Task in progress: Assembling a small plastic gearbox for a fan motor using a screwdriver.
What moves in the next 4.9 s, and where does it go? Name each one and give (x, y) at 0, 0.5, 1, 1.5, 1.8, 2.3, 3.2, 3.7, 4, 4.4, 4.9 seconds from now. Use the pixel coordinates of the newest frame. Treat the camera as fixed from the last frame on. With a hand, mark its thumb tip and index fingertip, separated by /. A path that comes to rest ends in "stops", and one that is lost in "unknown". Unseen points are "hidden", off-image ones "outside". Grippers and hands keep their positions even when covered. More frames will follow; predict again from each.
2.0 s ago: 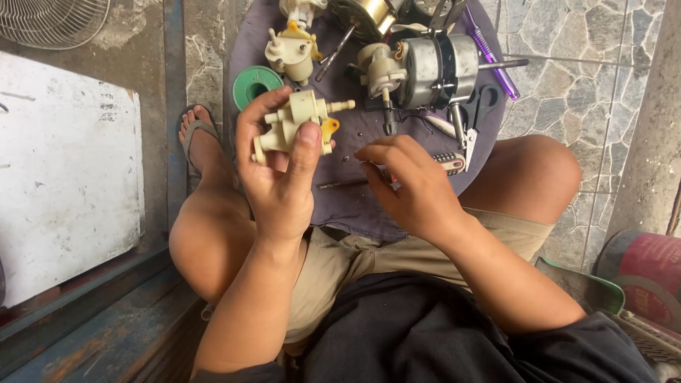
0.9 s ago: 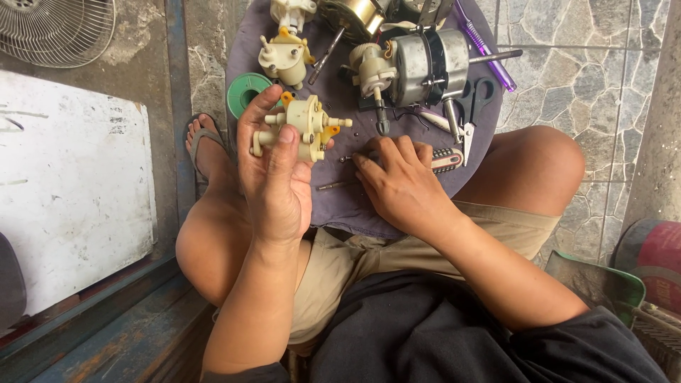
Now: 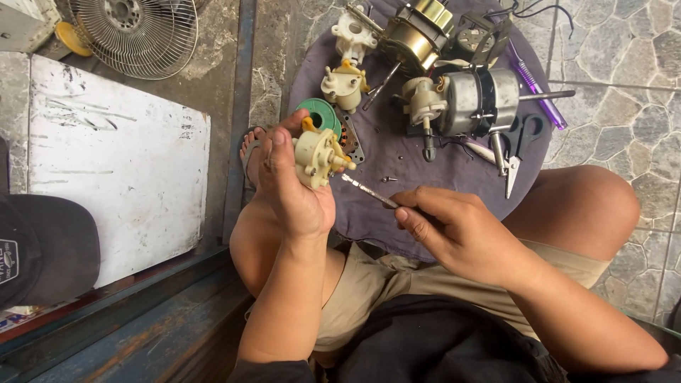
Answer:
cream plastic gearbox with orange bracket: (316, 157) (320, 163) (327, 174) (328, 173) (334, 170) (346, 174) (334, 153) (328, 147) (326, 138) (328, 131) (321, 139)
screwdriver with flag-pattern handle: (422, 218) (422, 219) (420, 243) (420, 231) (420, 210) (440, 197) (448, 203) (447, 190) (452, 188) (456, 186) (458, 184)
left hand: (279, 138)/(304, 117) (288, 153)/(303, 131) (301, 156)/(316, 136) (300, 151)/(322, 132) (310, 154)/(325, 132) (318, 160)/(333, 140) (294, 138)/(314, 115) (302, 145)/(310, 112) (295, 143)/(308, 105) (288, 131)/(328, 101) (283, 137)/(317, 107)
right hand: (400, 217)/(391, 210) (397, 219)/(388, 219) (407, 224)/(390, 240) (394, 223)/(388, 233) (397, 206)/(401, 201) (394, 196)/(399, 190) (395, 202)/(402, 206) (405, 205)/(397, 190) (408, 197)/(401, 187) (410, 196)/(403, 185) (412, 192)/(405, 181)

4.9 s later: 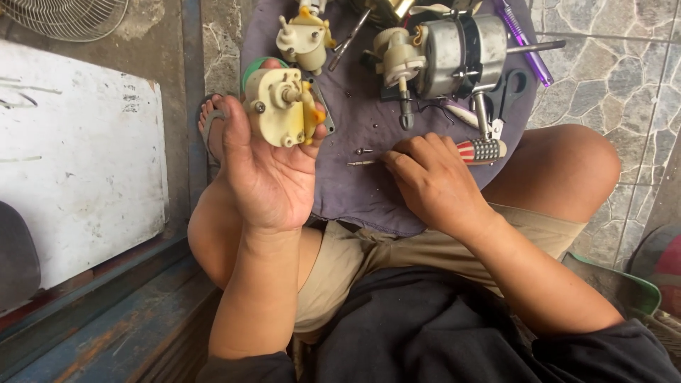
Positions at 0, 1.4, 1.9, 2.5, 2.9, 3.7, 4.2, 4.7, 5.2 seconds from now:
cream plastic gearbox with orange bracket: (280, 106) (284, 108) (301, 114) (310, 129) (315, 128) (312, 122) (298, 128) (293, 125) (264, 120)
screwdriver with flag-pattern handle: (442, 155) (416, 168) (417, 180) (427, 196) (428, 200) (439, 169) (421, 211) (415, 193) (400, 197)
left hand: (229, 105)/(272, 65) (245, 113)/(266, 65) (263, 107)/(280, 68) (301, 137)/(293, 79) (323, 150)/(302, 82) (323, 134)/(294, 82) (330, 156)/(287, 81) (336, 163)/(271, 76) (241, 116)/(240, 64)
right hand: (391, 166)/(383, 153) (378, 172)/(362, 153) (390, 172)/(379, 169) (402, 183)/(386, 190) (401, 196)/(388, 199) (397, 161)/(396, 147) (385, 214)/(364, 193) (410, 168)/(368, 143) (410, 228)/(379, 142)

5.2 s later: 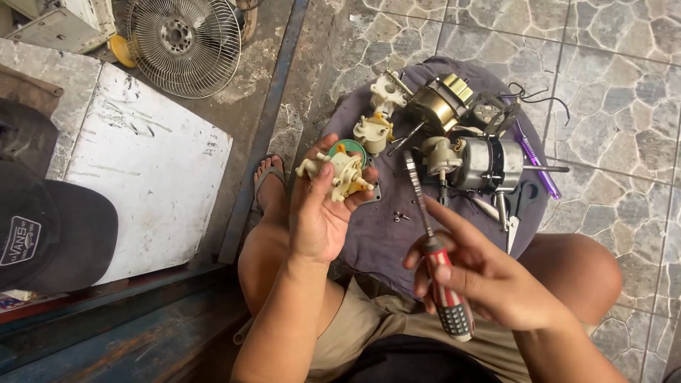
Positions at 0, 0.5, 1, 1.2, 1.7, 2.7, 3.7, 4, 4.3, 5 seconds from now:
cream plastic gearbox with orange bracket: (340, 176) (333, 189) (340, 191) (339, 192) (342, 192) (346, 188) (339, 187) (340, 182) (340, 180) (324, 186)
screwdriver with flag-pattern handle: (434, 250) (409, 270) (412, 267) (410, 268) (414, 276) (424, 264) (416, 248) (421, 235) (429, 261) (415, 261)
left hand: (327, 171)/(332, 137) (310, 164)/(335, 160) (316, 166)/(340, 164) (314, 167)/(339, 164) (320, 172)/(339, 164) (323, 173)/(347, 159) (322, 173)/(337, 156) (323, 170)/(334, 154) (312, 156)/(341, 134) (298, 150)/(317, 150)
right hand: (440, 275)/(422, 206) (417, 296)/(402, 254) (420, 284)/(407, 256) (420, 282)/(405, 257) (426, 283)/(403, 265) (429, 281)/(421, 266) (409, 253)/(406, 226) (420, 231)/(416, 213) (441, 301)/(427, 250) (431, 291)/(424, 255)

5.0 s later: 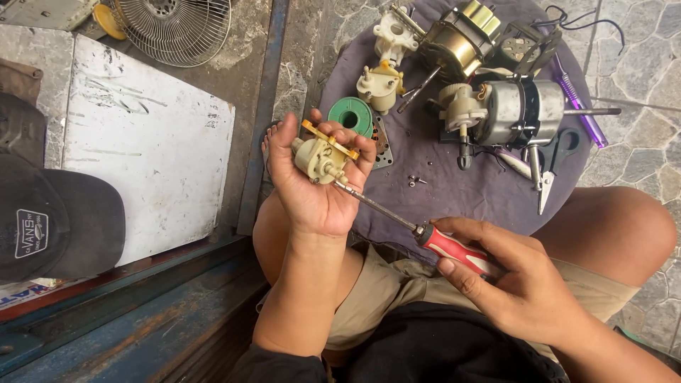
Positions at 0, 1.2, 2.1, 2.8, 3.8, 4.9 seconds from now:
cream plastic gearbox with orange bracket: (321, 159) (323, 167) (324, 169) (299, 155) (340, 152) (344, 162)
screwdriver with flag-pattern handle: (429, 236) (420, 242) (420, 247) (441, 241) (445, 229) (437, 229)
left hand: (288, 119)/(310, 117) (300, 132)/(310, 123) (301, 138)/(314, 138) (261, 124)/(280, 113) (316, 134)/(328, 125) (320, 133)/(333, 137)
right hand: (446, 268)/(438, 229) (445, 268)/(425, 239) (430, 273)/(422, 239) (447, 269)/(444, 231) (459, 266)/(448, 222) (449, 260)/(439, 223)

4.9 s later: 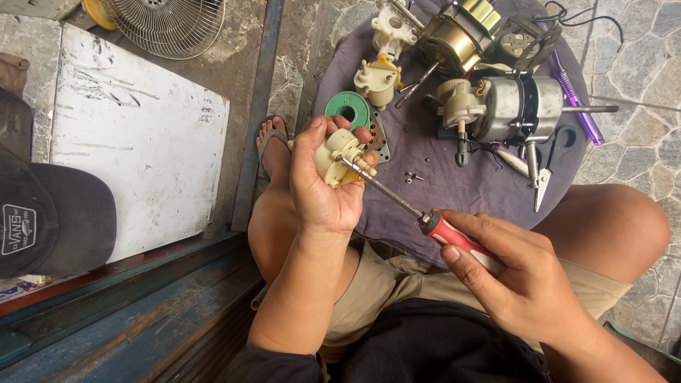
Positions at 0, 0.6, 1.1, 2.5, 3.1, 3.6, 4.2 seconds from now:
cream plastic gearbox with orange bracket: (340, 157) (340, 151) (342, 153) (356, 144) (397, 158) (401, 162) (396, 165)
screwdriver with flag-pattern handle: (435, 226) (450, 228) (447, 233) (435, 185) stops
left hand: (316, 127)/(330, 132) (343, 138)/(336, 125) (351, 145)/(337, 131) (325, 150)/(350, 99) (393, 183)/(393, 132) (405, 176)/(399, 140) (424, 185)/(405, 141)
right hand: (447, 257)/(438, 220) (470, 255)/(452, 230) (461, 261)/(448, 229) (439, 205)/(438, 172) (410, 198)/(428, 137) (432, 176)/(429, 166) (407, 203)/(415, 146)

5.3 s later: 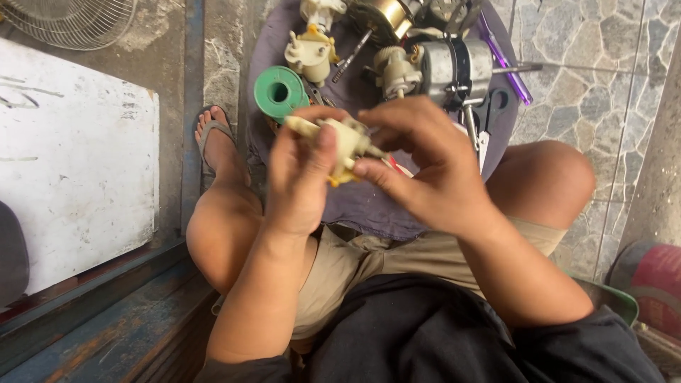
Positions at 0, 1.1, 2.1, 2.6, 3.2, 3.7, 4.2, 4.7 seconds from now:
cream plastic gearbox with orange bracket: (338, 146) (292, 139) (305, 140) (312, 135) (339, 146) (341, 148) (342, 147) (336, 144)
small metal screw: hidden hidden hidden (381, 155) (370, 149) (371, 150) (373, 149) (366, 149)
left hand: (329, 138)/(341, 120) (241, 112)/(296, 93) (259, 112)/(314, 102) (260, 113)/(318, 102) (298, 132)/(338, 110) (304, 139)/(335, 115) (313, 126)/(335, 124) (295, 111)/(337, 121)
right hand: (356, 168)/(362, 120) (367, 163)/(360, 144) (365, 162)/(370, 162) (385, 170)/(400, 159) (369, 165)/(385, 158) (376, 166)/(381, 156) (372, 154)/(379, 149) (363, 150)/(368, 140)

